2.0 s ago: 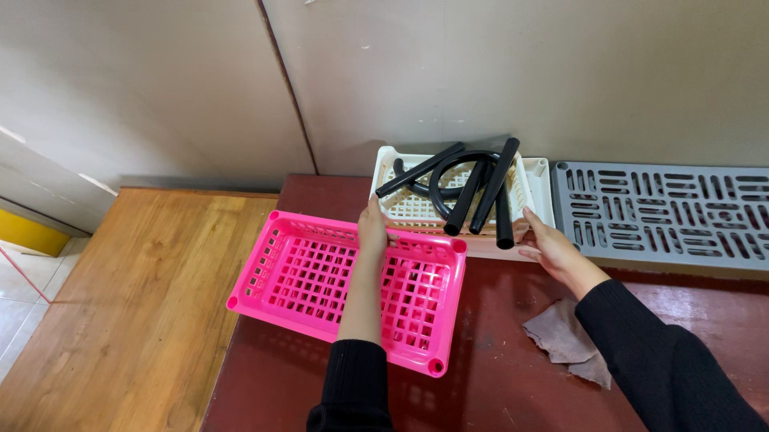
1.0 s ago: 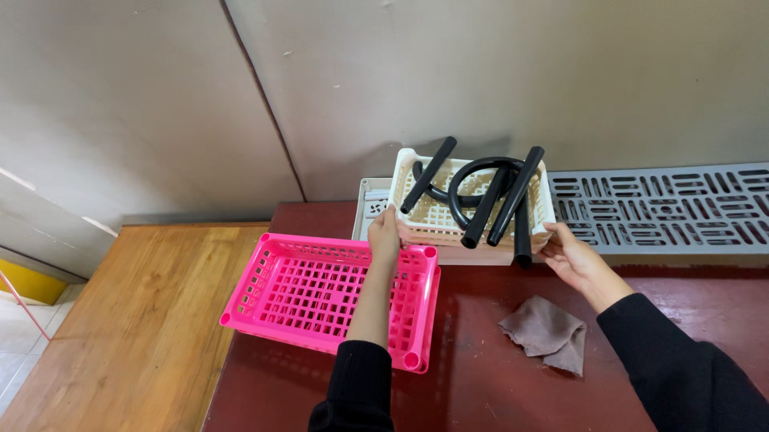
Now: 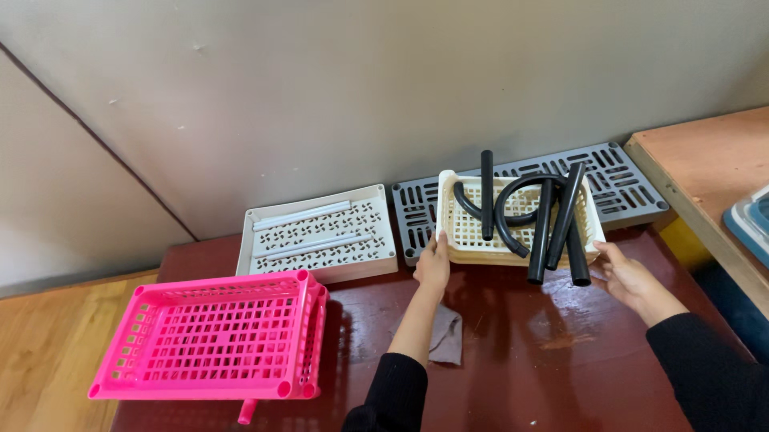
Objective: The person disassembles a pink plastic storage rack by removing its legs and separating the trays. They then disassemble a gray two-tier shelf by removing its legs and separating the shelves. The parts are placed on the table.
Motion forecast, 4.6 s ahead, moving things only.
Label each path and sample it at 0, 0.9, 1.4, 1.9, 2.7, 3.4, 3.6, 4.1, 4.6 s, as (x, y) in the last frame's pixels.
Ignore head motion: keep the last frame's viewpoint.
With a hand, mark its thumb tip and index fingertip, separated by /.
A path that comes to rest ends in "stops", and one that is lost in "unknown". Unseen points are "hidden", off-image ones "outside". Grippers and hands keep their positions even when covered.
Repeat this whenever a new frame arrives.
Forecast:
stack of cream baskets with black tubes: (518, 218) (522, 187) (533, 182) stops
white tray with pinwheel holes: (317, 236) (317, 236) (317, 236) (317, 236) (320, 235) (369, 239) (383, 238) (407, 211) (510, 241)
white tray with pinwheel holes: (336, 274) (336, 274) (336, 274) (336, 274) (325, 273) (334, 288) (344, 293) hidden hidden
left hand: (444, 234)/(434, 234) (472, 221)/(452, 222) (388, 269)/(376, 283) (375, 261)/(369, 283) (377, 250)/(381, 245) (420, 271)/(424, 264) (423, 279)/(433, 271) (451, 279)/(459, 262) (571, 328)/(548, 299)
right hand: (597, 243)/(586, 248) (594, 199)/(596, 210) (614, 215)/(611, 220) (617, 232)/(619, 236) (491, 256)/(483, 262) (438, 233)/(440, 237) (447, 246)/(443, 248) (489, 246)/(477, 236) (620, 290)/(590, 269)

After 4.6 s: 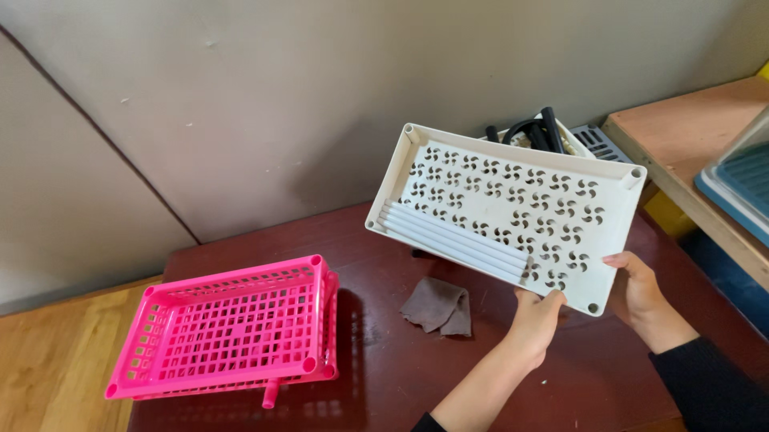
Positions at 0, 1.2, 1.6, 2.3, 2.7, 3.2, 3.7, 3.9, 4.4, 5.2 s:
white tray with pinwheel holes: (505, 216) (577, 301) (543, 304) (500, 284) (496, 284) (530, 335) (556, 380) (561, 388) (562, 401) (560, 399)
white tray with pinwheel holes: hidden (582, 357) (550, 354) (495, 285) stops
left hand: (565, 294)/(542, 271) (474, 331)/(471, 317) (449, 322)/(444, 311) (405, 303)/(401, 291) (399, 309)/(396, 292) (425, 356)/(415, 341) (446, 400)/(431, 380) (449, 417)/(433, 396) (448, 425)/(438, 402) (449, 420)/(434, 383)
right hand: (608, 257)/(580, 242) (668, 285)/(641, 289) (625, 288)/(622, 281) (580, 271)/(579, 255) (578, 270)/(575, 256) (620, 311)/(615, 297) (646, 347)/(638, 333) (650, 358)/(642, 342) (655, 372)/(648, 354) (643, 369)/(637, 357)

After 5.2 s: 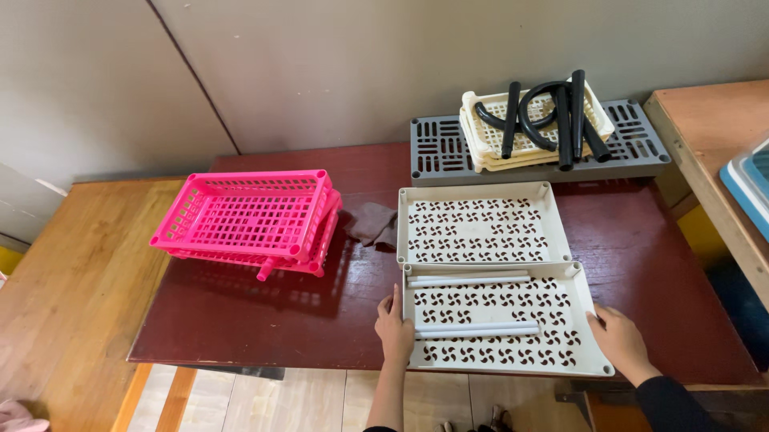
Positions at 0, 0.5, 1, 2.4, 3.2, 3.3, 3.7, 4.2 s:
white tray with pinwheel holes: (500, 319) (484, 311) stops
bunch of white rods: (472, 310) (472, 310) (466, 283) (493, 260) (463, 251) (465, 251) stops
gray-brown cloth: (373, 224) (373, 224) (373, 224) (373, 224) (373, 224) (373, 224) (359, 241) (351, 257)
left hand: (402, 320)/(396, 288) (412, 317)/(415, 286) (420, 311)/(412, 284) (402, 306)/(392, 281) (374, 261)/(368, 246) (373, 253)/(369, 231) (372, 252)/(369, 238) (348, 258)/(341, 248)
right hand: (588, 314)/(588, 306) (505, 336)/(504, 294) (509, 302)/(503, 280) (504, 264)/(493, 248) (479, 253)/(475, 237) stops

